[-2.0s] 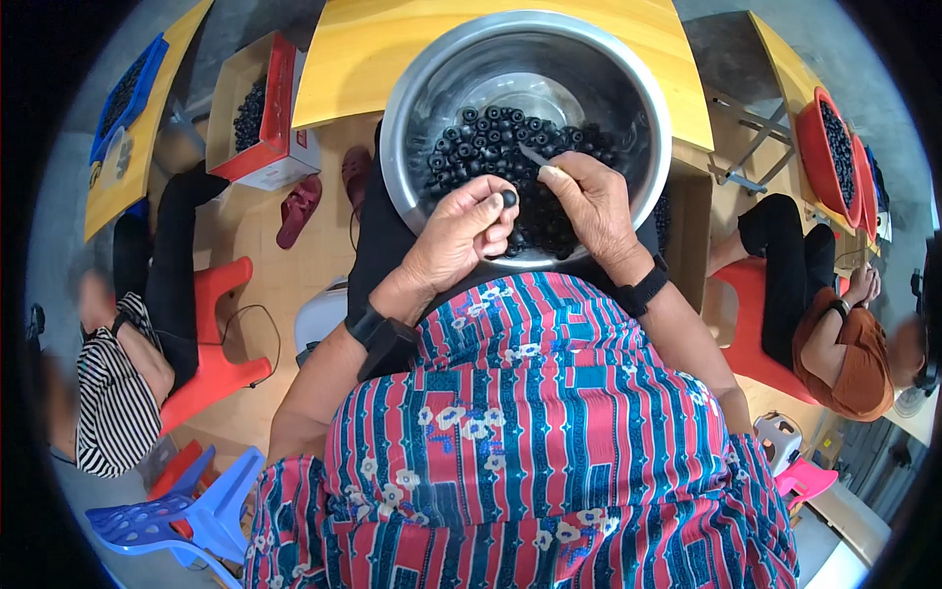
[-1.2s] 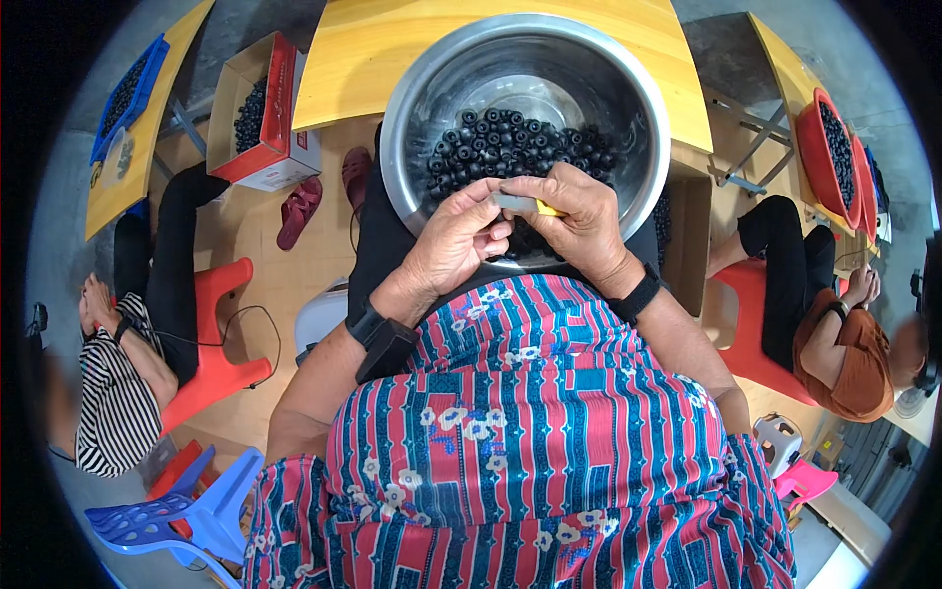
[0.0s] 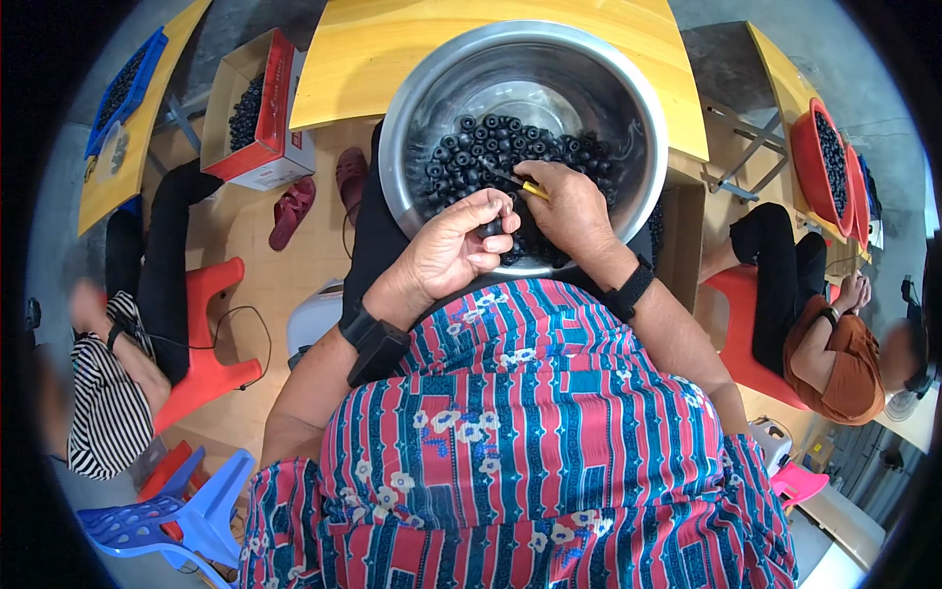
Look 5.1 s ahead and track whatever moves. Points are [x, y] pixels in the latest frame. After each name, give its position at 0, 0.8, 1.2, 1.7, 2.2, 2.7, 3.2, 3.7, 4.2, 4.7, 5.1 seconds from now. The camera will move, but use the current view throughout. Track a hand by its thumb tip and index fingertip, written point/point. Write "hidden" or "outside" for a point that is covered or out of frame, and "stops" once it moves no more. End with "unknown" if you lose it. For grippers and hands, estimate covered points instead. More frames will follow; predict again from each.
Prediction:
small knife with yellow handle: [525, 186] [519, 188] [557, 174] [533, 200] [524, 213] [520, 215] [521, 212] [551, 188] [521, 222] stops
black bead: hidden hidden [535, 178] [516, 204] [499, 201] stops
right hand: [527, 189]/[523, 169] [525, 205]/[521, 185] [532, 190]/[532, 167] [515, 220]/[509, 193] [519, 223]/[531, 212] [514, 226]/[533, 216] [514, 223]/[528, 210] [533, 194]/[532, 176] [517, 228]/[499, 188] [516, 226]/[506, 193] [520, 223]/[530, 210]

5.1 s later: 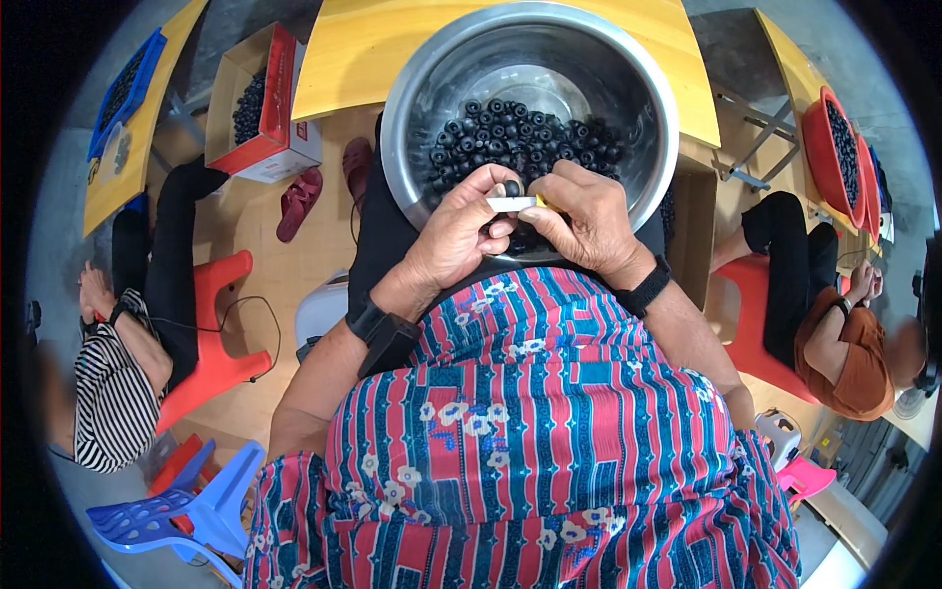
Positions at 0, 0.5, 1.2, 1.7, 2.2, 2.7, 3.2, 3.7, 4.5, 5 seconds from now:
small knife with yellow handle: [533, 202] [532, 202] [532, 186] [535, 175] [526, 171] [520, 176] [581, 159] [554, 175] [558, 176] [533, 203]
black bead: hidden hidden hidden hidden hidden hidden [538, 178] [520, 190] stops
left hand: [504, 189]/[517, 185] [511, 193]/[521, 190] [506, 191]/[518, 192] [535, 231]/[539, 244] [520, 208]/[526, 226] [494, 179]/[502, 207] [488, 173]/[507, 188] [508, 186]/[525, 179] [502, 185]/[520, 188] [503, 190]/[515, 190]
right hand: [527, 209]/[538, 196] [524, 216]/[541, 198] [525, 196]/[541, 189] [518, 191]/[517, 168] [519, 185]/[527, 172] [526, 185]/[530, 174] [542, 185]/[539, 169] [523, 203]/[519, 179] [525, 203]/[530, 181] [523, 217]/[543, 203]

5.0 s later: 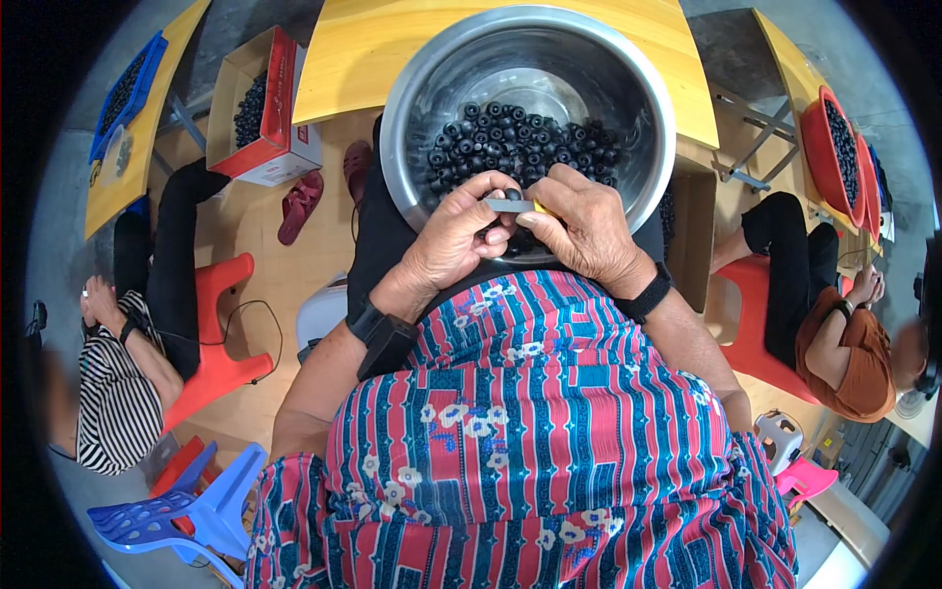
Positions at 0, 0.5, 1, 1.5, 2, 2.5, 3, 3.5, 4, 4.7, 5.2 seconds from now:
small knife with yellow handle: [531, 206] [535, 194] [532, 202] [532, 202] [533, 201] [548, 163] [538, 191] [532, 215] [560, 191] [553, 160] [561, 158]
black bead: [511, 196] [510, 200] [507, 189] [509, 192] [509, 192] [509, 197] [510, 192] [507, 193] [490, 193] hidden hidden
right hand: [521, 220]/[541, 206] [527, 206]/[540, 198] [525, 214]/[538, 205] [524, 216]/[539, 203] [525, 214]/[541, 202] [545, 172]/[559, 180] [518, 207]/[510, 173] [524, 209]/[514, 188] [534, 200]/[535, 195] [555, 175]/[557, 150] [549, 172]/[550, 153]

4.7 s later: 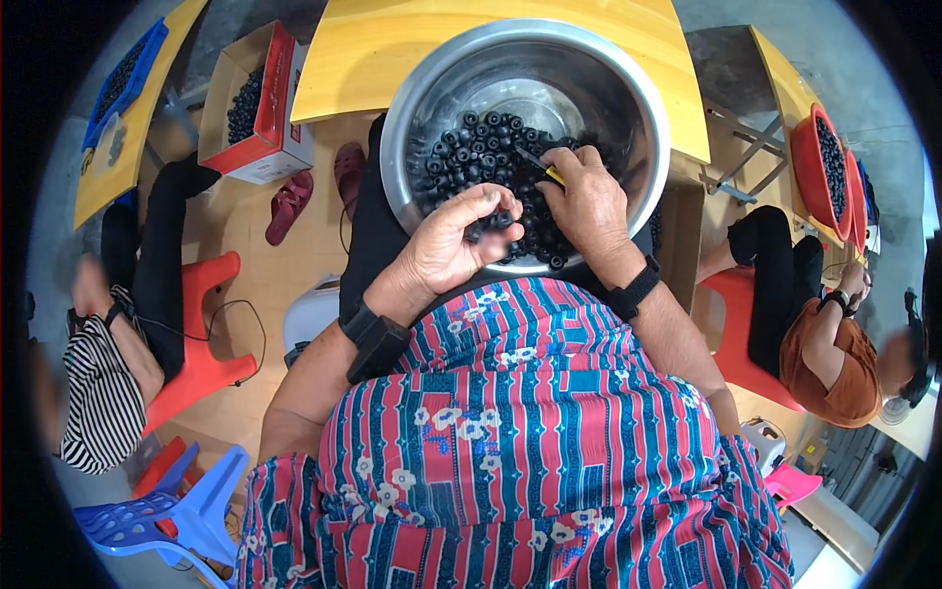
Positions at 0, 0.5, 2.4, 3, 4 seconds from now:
small knife with yellow handle: [548, 169] [556, 168] [531, 207] [526, 208] [549, 182]
right hand: [549, 184]/[552, 160] [543, 181]/[545, 163] [522, 220]/[531, 202] [518, 222]/[527, 201] [530, 196]/[531, 178]

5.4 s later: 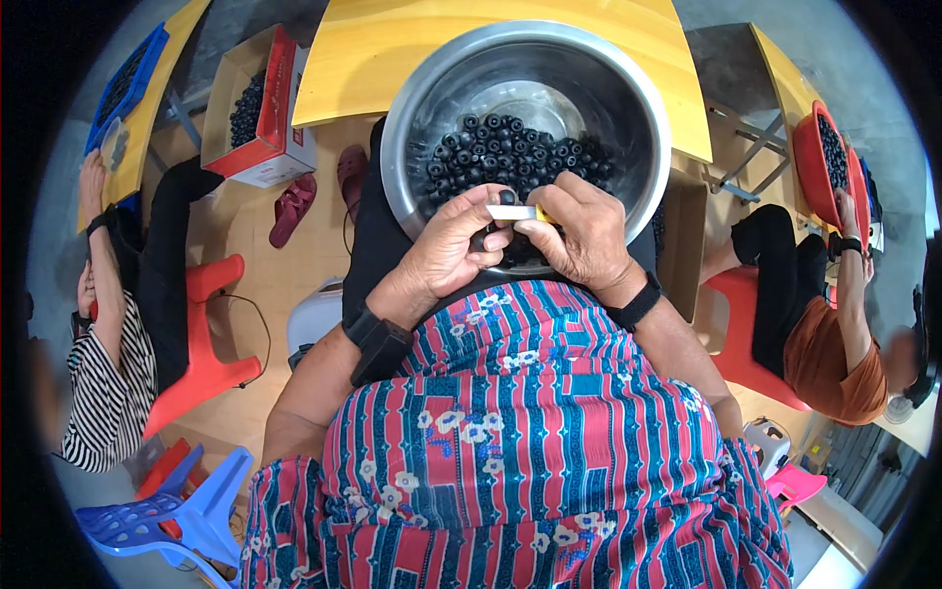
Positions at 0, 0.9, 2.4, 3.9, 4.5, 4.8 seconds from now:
small knife with yellow handle: [534, 212] [528, 207] [586, 153] [552, 181] [544, 182] [538, 186]
black bead: [506, 199] [506, 196] [508, 218] hidden hidden hidden
right hand: [516, 226]/[539, 207] [516, 217]/[534, 205] [551, 167]/[555, 144] [526, 205]/[530, 192] [524, 203]/[520, 194] [518, 201]/[514, 194]

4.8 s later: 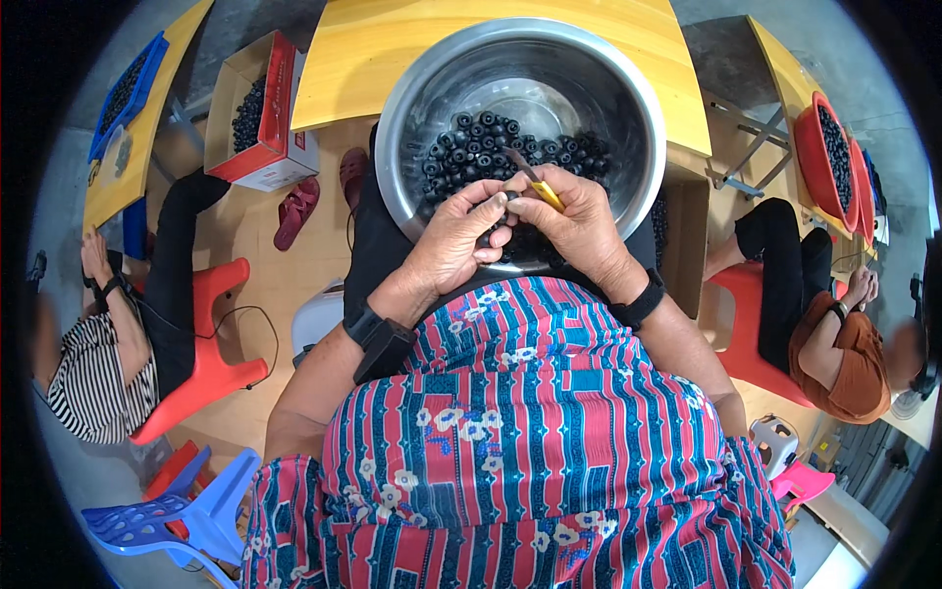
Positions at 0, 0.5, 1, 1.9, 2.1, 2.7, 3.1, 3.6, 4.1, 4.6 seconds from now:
small knife with yellow handle: [536, 183] [528, 205] [530, 207] [546, 181] [539, 184] [559, 179] [537, 165] [555, 159] [571, 153] [589, 153]
handful of black beads: [487, 234] [487, 230] [491, 232] [493, 230] [490, 227] [504, 225] [482, 172] [716, 232] hidden hidden
black bead: [509, 197] [503, 194] [509, 196] [511, 199] [511, 196] [522, 199] [502, 145] hidden hidden hidden
left hand: [498, 193]/[514, 191] [493, 193]/[509, 194] [499, 197]/[515, 198] [499, 191]/[515, 200] [501, 186]/[516, 199] [513, 183]/[529, 192] [490, 134]/[505, 144] [745, 189]/[724, 198] [564, 151]/[577, 150] [539, 277]/[572, 277]
right hand: [516, 199]/[512, 192] [522, 215]/[529, 205] [523, 220]/[536, 206] [532, 197]/[541, 206] [511, 202]/[531, 207] [532, 191]/[546, 213] [507, 181]/[516, 188] [552, 197]/[554, 141] [552, 161]/[549, 163] [569, 161]/[561, 164]

